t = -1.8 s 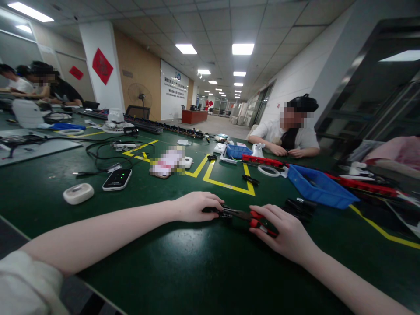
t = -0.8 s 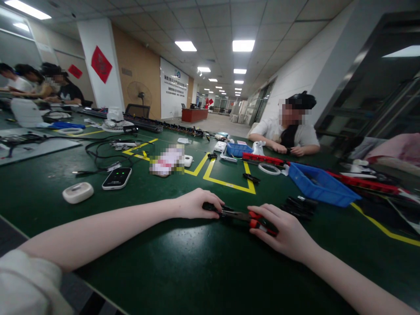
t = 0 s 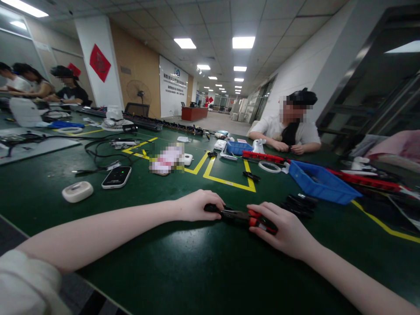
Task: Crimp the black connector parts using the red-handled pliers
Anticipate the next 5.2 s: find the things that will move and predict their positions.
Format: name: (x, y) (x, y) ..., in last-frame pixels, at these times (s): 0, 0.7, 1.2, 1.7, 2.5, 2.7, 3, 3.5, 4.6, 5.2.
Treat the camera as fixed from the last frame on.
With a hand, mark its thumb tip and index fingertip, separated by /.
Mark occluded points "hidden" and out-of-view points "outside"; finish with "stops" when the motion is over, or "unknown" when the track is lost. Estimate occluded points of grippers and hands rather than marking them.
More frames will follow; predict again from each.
red-handled pliers: (251, 219) (251, 220) (251, 220) (251, 221) (251, 219) (252, 219) (251, 220) (253, 221) (255, 226) (259, 236)
black connector with white label: (217, 210) (217, 211) (218, 211) (218, 210) (216, 210) (216, 211) (216, 211) (217, 214) (217, 221) (217, 231)
left hand: (220, 218)/(223, 214) (219, 220)/(220, 216) (219, 220)/(220, 217) (220, 218)/(221, 219) (221, 222)/(224, 213) (221, 223)/(223, 214) (221, 222)/(221, 216) (218, 224)/(227, 212) (217, 232)/(224, 222) (215, 249)/(225, 230)
right hand: (254, 225)/(247, 207) (255, 227)/(247, 209) (254, 227)/(248, 209) (254, 228)/(247, 209) (254, 225)/(248, 208) (254, 225)/(247, 208) (255, 226)/(248, 208) (256, 227)/(249, 209) (256, 233)/(247, 215) (260, 243)/(248, 223)

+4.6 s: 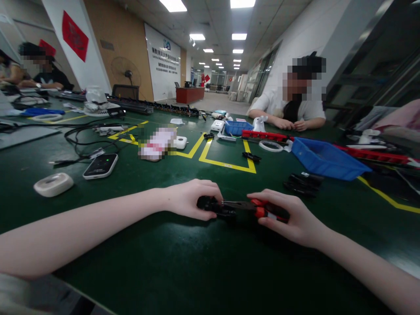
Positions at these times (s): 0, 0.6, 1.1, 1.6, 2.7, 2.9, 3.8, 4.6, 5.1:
red-handled pliers: (257, 209) (262, 220) (264, 221) (263, 219) (260, 217) (257, 217) (255, 212) (257, 200) (257, 199)
black connector with white label: (214, 207) (215, 218) (219, 216) (220, 216) (216, 213) (214, 211) (219, 209) (226, 208) (228, 208)
left hand: (215, 218)/(222, 207) (212, 237)/(223, 216) (221, 232)/(226, 213) (218, 225)/(222, 213) (215, 220)/(213, 211) (212, 219)/(210, 211) (212, 215)/(220, 208) (219, 209)/(220, 208) (225, 205)/(223, 208)
right hand: (258, 217)/(248, 198) (263, 227)/(250, 207) (265, 231)/(252, 204) (265, 228)/(253, 203) (262, 226)/(250, 202) (260, 225)/(248, 203) (259, 221)/(248, 199) (257, 208)/(254, 193) (257, 206)/(254, 192)

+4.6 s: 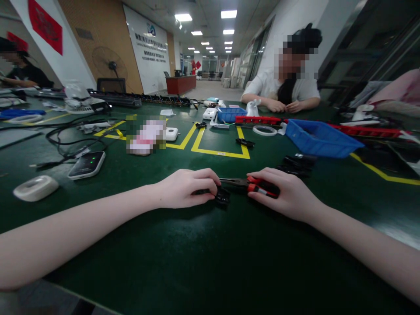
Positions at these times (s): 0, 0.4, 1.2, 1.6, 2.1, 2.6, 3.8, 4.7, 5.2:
red-handled pliers: (250, 185) (250, 184) (252, 180) (249, 183) (249, 183) (251, 183) (261, 183) (264, 181) (259, 191)
black connector with white label: (218, 195) (221, 196) (224, 193) (224, 187) (218, 188) (225, 194) (231, 188) (221, 175) (222, 178)
left hand: (211, 197)/(212, 196) (217, 193)/(216, 195) (220, 199)/(222, 195) (218, 188)/(222, 191) (217, 191)/(218, 196) (218, 191)/(225, 197) (229, 192)/(232, 192) (221, 179)/(224, 179) (221, 182)/(225, 182)
right hand: (251, 192)/(247, 178) (250, 191)/(247, 177) (255, 185)/(251, 171) (250, 189)/(248, 174) (248, 190)/(248, 175) (254, 191)/(250, 176) (277, 198)/(276, 170) (274, 196)/(276, 172) (271, 208)/(273, 175)

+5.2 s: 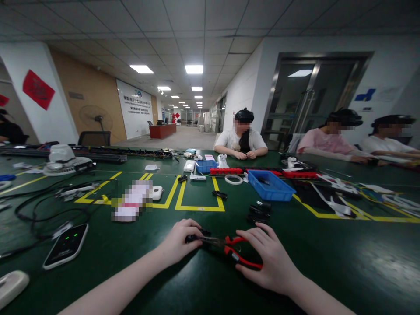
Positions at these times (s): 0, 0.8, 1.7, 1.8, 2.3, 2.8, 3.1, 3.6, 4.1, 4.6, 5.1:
black connector with white label: (200, 237) (201, 239) (202, 241) (203, 242) (207, 243) (202, 244) stops
left hand: (200, 241)/(203, 240) (201, 244)/(204, 242) (201, 248)/(205, 245) (201, 249)/(205, 244) (198, 239)/(205, 247) (202, 246)/(206, 248) (204, 245)/(206, 247) (203, 251)/(205, 247) (203, 252)/(206, 248) (201, 253)/(204, 242) (203, 257)/(203, 247)
right hand: (240, 262)/(236, 231) (241, 265)/(237, 235) (245, 270)/(239, 241) (245, 270)/(239, 241) (245, 273)/(238, 243) (245, 269)/(237, 238) (247, 268)/(239, 237) (248, 266)/(241, 235) (247, 269)/(240, 240) (242, 269)/(237, 243) (241, 271)/(235, 246)

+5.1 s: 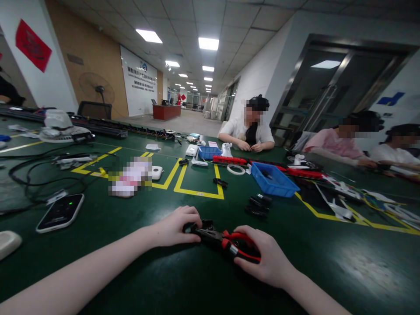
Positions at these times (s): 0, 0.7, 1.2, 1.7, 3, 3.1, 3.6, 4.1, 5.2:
red-handled pliers: (226, 240) (228, 238) (229, 236) (227, 238) (225, 243) (225, 244) (227, 241) (225, 241) (229, 225)
left hand: (199, 241)/(200, 231) (200, 233)/(201, 235) (199, 235)/(199, 236) (199, 234)/(200, 235) (196, 249)/(196, 236) (196, 250)/(196, 236) (196, 240)/(199, 230) (195, 241)/(198, 234) (201, 217)/(201, 230)
right hand: (236, 258)/(232, 234) (237, 255)/(233, 232) (237, 253)/(234, 230) (238, 256)/(234, 230) (235, 259)/(230, 235) (236, 260)/(230, 235) (238, 257)/(233, 234) (238, 257)/(232, 230) (236, 243)/(228, 225)

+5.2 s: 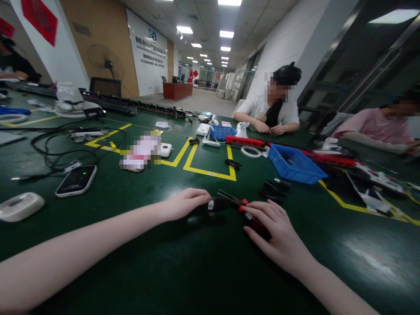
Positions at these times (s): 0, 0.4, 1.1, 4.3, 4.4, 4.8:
black connector with white label: (216, 205) (219, 211) (226, 225) (236, 250) (235, 251) (234, 254)
left hand: (213, 196)/(212, 209) (217, 200)/(221, 214) (224, 216)/(230, 224) (236, 257)/(228, 252) (236, 257)/(230, 250) (236, 261)/(239, 252)
right hand: (249, 226)/(241, 207) (248, 228)/(240, 212) (237, 233)/(233, 231) unknown

